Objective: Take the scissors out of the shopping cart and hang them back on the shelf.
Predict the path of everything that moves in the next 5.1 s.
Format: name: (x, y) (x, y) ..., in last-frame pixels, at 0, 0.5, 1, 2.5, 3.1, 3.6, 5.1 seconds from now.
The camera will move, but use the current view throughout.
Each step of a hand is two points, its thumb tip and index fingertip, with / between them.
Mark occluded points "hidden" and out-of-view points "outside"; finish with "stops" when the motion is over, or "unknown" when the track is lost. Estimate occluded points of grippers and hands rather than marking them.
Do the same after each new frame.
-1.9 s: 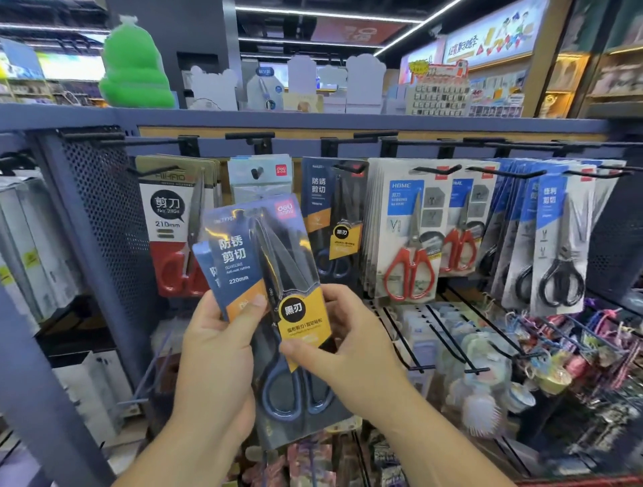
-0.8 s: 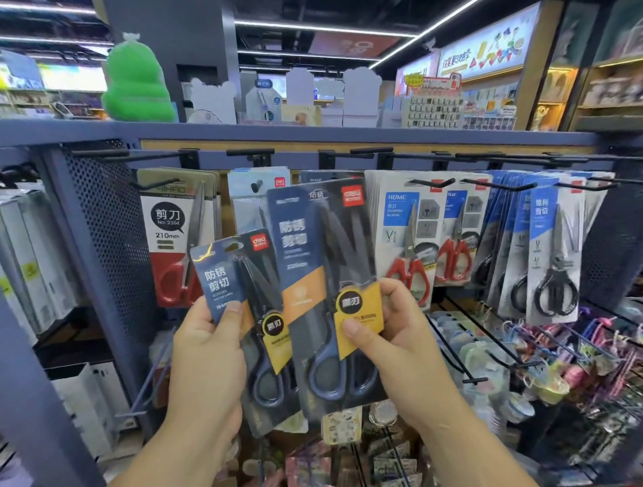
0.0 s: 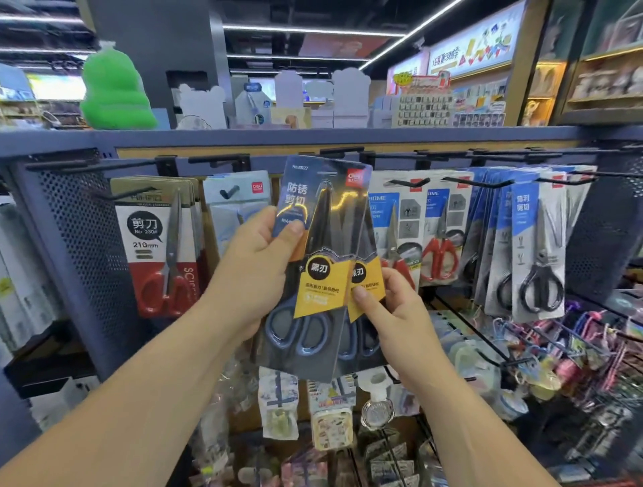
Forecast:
large dark blue scissors pack: (364, 281) (366, 287) (347, 262) hidden hidden hidden hidden
small dark blue scissors pack: (313, 269) (317, 280) (315, 251) hidden hidden hidden hidden
left hand: (295, 224)/(314, 218) (302, 233)/(319, 232) (293, 223)/(304, 229) outside outside outside outside
right hand: (357, 286)/(356, 274) (361, 288)/(355, 278) (346, 268)/(332, 262) outside outside outside outside

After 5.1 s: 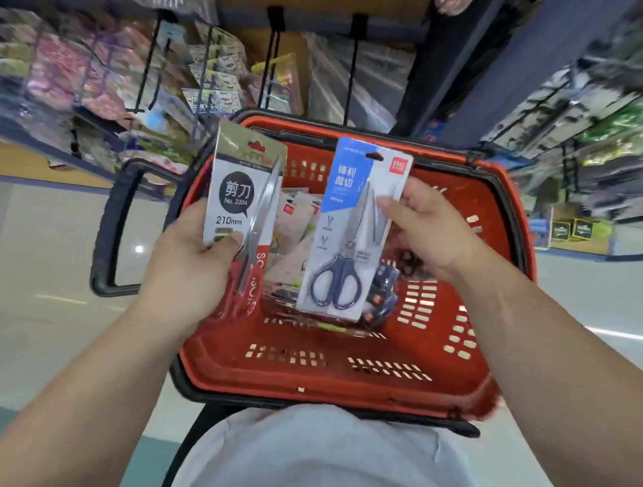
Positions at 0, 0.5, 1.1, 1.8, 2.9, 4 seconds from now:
olive, white and red scissors pack: (241, 221) (255, 203) (167, 187) hidden hidden hidden
blue-white pack of navy scissors: (354, 229) (286, 253) (221, 241) (316, 235) (271, 175) (264, 190)
small HOME red scissors pack: hidden hidden hidden (363, 250) (262, 257) (288, 268)
left hand: (237, 230)/(250, 208) (288, 260)/(290, 234) (224, 241)/(220, 216) (317, 242)/(323, 219) (273, 249)/(268, 229) (300, 247)/(291, 233)
right hand: (379, 200)/(365, 187) (327, 212)/(333, 213) (335, 256)/(343, 258) (366, 233)/(363, 237) (339, 314)/(344, 301) (419, 246)/(417, 247)

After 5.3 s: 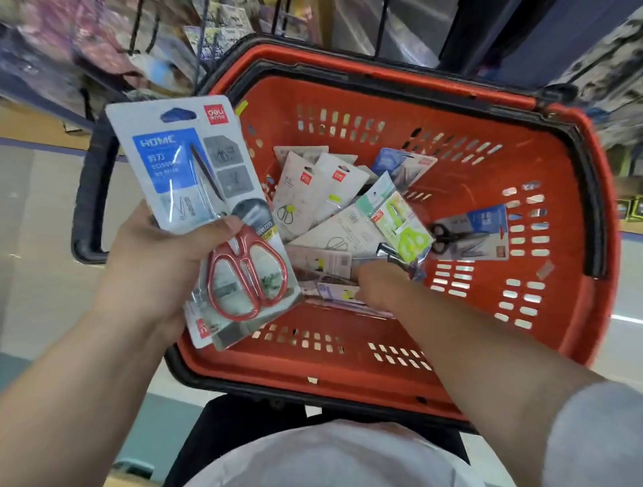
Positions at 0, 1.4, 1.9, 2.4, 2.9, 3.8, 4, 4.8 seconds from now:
large HOME red scissors pack: (206, 216) (316, 180) (262, 149) (228, 162) (220, 162) (315, 115) (285, 108) (295, 83)
clear pack of lime green scissors: (395, 219) (389, 194) (315, 210) (281, 232) (285, 232) hidden hidden hidden
pale green deli scissors pack: hidden hidden hidden (386, 263) (397, 246) (340, 229) (311, 214) (309, 222)
blue cartoon scissors pack: hidden hidden hidden hidden hidden hidden (423, 272) (458, 218)
left hand: (236, 225)/(219, 189) (341, 181)/(327, 168) (321, 193)/(334, 183) (291, 229)/(291, 202) (297, 232)/(294, 206) (339, 227)/(346, 203) (323, 211)/(322, 188) (321, 232)/(326, 207)
right hand: (362, 290)/(355, 279) (409, 223)/(391, 218) (339, 232)/(345, 178) (394, 266)/(405, 248) (420, 236)/(428, 240) (401, 190)/(398, 209) (447, 211)/(441, 212) (480, 220)/(493, 222)

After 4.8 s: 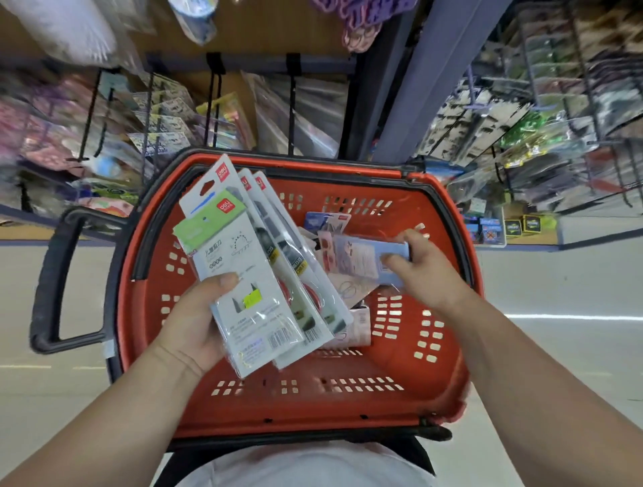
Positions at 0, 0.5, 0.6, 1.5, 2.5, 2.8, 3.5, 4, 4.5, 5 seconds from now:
large HOME red scissors pack: (216, 186) (60, 137) outside hidden hidden hidden hidden hidden hidden hidden
pale green deli scissors pack: (241, 283) (203, 287) (155, 298) hidden hidden hidden hidden hidden hidden hidden
blue cartoon scissors pack: (364, 259) (269, 210) (212, 215) hidden hidden hidden hidden hidden hidden hidden
left hand: (252, 289)/(253, 269) (200, 268)/(226, 253) (153, 277)/(177, 255) unknown
right hand: (383, 257)/(391, 257) (285, 248)/(262, 169) (231, 243)/(189, 144) unknown

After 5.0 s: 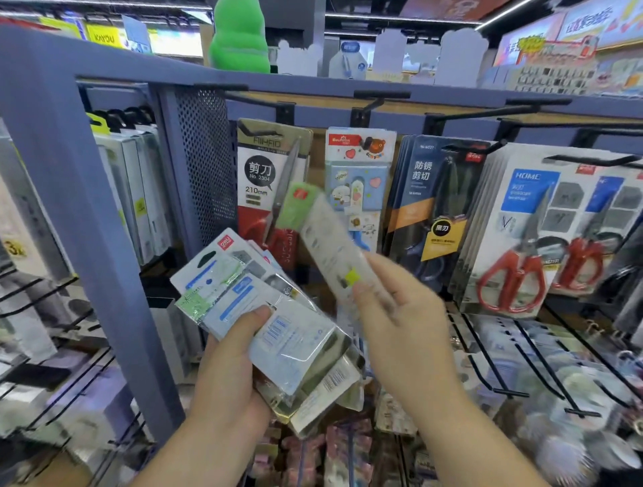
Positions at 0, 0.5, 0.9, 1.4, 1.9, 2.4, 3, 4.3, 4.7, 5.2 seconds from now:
large HOME red scissors pack: (211, 266) (246, 264) (235, 260) (219, 252) (202, 245) (201, 244) (202, 244) (251, 316) (259, 302) (264, 304)
clear pack of lime green scissors: (259, 321) (285, 355) (268, 329) (250, 322) (242, 320) (240, 319) (241, 318) (340, 233) (320, 288) (352, 293)
pale green deli scissors pack: (337, 256) (324, 320) (368, 286) (364, 245) (363, 229) (367, 217) (364, 225) (370, 157) stops
light blue white-backed scissors pack: (327, 390) (335, 427) (325, 408) (308, 397) (299, 398) (298, 394) (297, 393) (320, 392) (312, 399) (313, 418)
left hand: (269, 307)/(263, 289) (297, 328)/(294, 305) (278, 317)/(271, 296) (265, 311)/(256, 286) (253, 311)/(244, 285) (251, 309)/(241, 280) (249, 307)/(237, 278) (269, 302)/(255, 272) (277, 298)/(261, 259) (285, 313)/(274, 273)
right hand: (360, 282)/(341, 252) (299, 319)/(315, 264) (349, 267)/(350, 211) (378, 162)/(376, 145) (385, 144)/(379, 176) (400, 136)/(383, 162) (386, 146)/(386, 184) (346, 259)/(346, 228) (322, 270)/(307, 284) (347, 241)/(351, 221)

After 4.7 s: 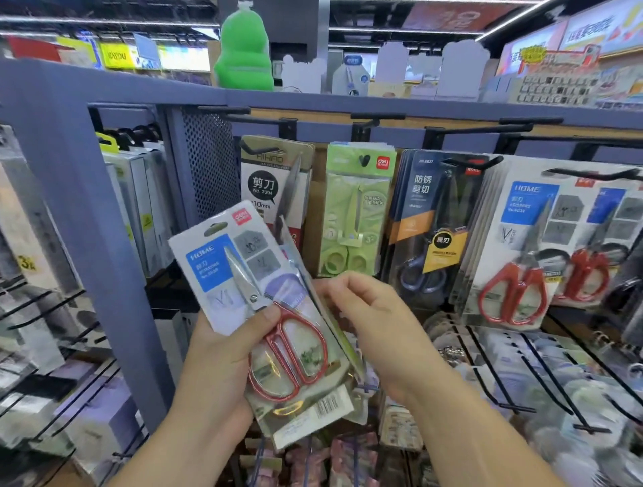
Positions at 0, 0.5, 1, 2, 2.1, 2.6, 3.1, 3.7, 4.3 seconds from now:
small HOME red scissors pack: hidden hidden hidden hidden hidden (220, 292) (325, 370) (463, 428) (480, 405)
large HOME red scissors pack: (261, 316) (266, 318) (267, 323) (263, 314) (262, 321) (280, 333) (406, 373) (579, 423) (598, 355)
clear pack of lime green scissors: (321, 301) (354, 306) (370, 248) (353, 216) stops
light blue white-backed scissors pack: (313, 415) (314, 434) (310, 424) (307, 421) (304, 433) (295, 468) outside outside outside
left hand: (278, 312)/(264, 273) (286, 327)/(276, 287) (280, 322)/(275, 287) (273, 320)/(265, 277) (271, 323)/(264, 280) (280, 340)/(284, 298) (372, 395)/(359, 353) (493, 446)/(482, 419) (530, 421)/(497, 391)
right hand: (323, 284)/(309, 298) (347, 255)/(351, 235) (388, 154)/(375, 189) (376, 162)/(379, 183) (375, 179)/(392, 166) (268, 382)/(319, 292) (390, 432)/(432, 373) (587, 477)/(592, 428) (595, 395)/(592, 381)

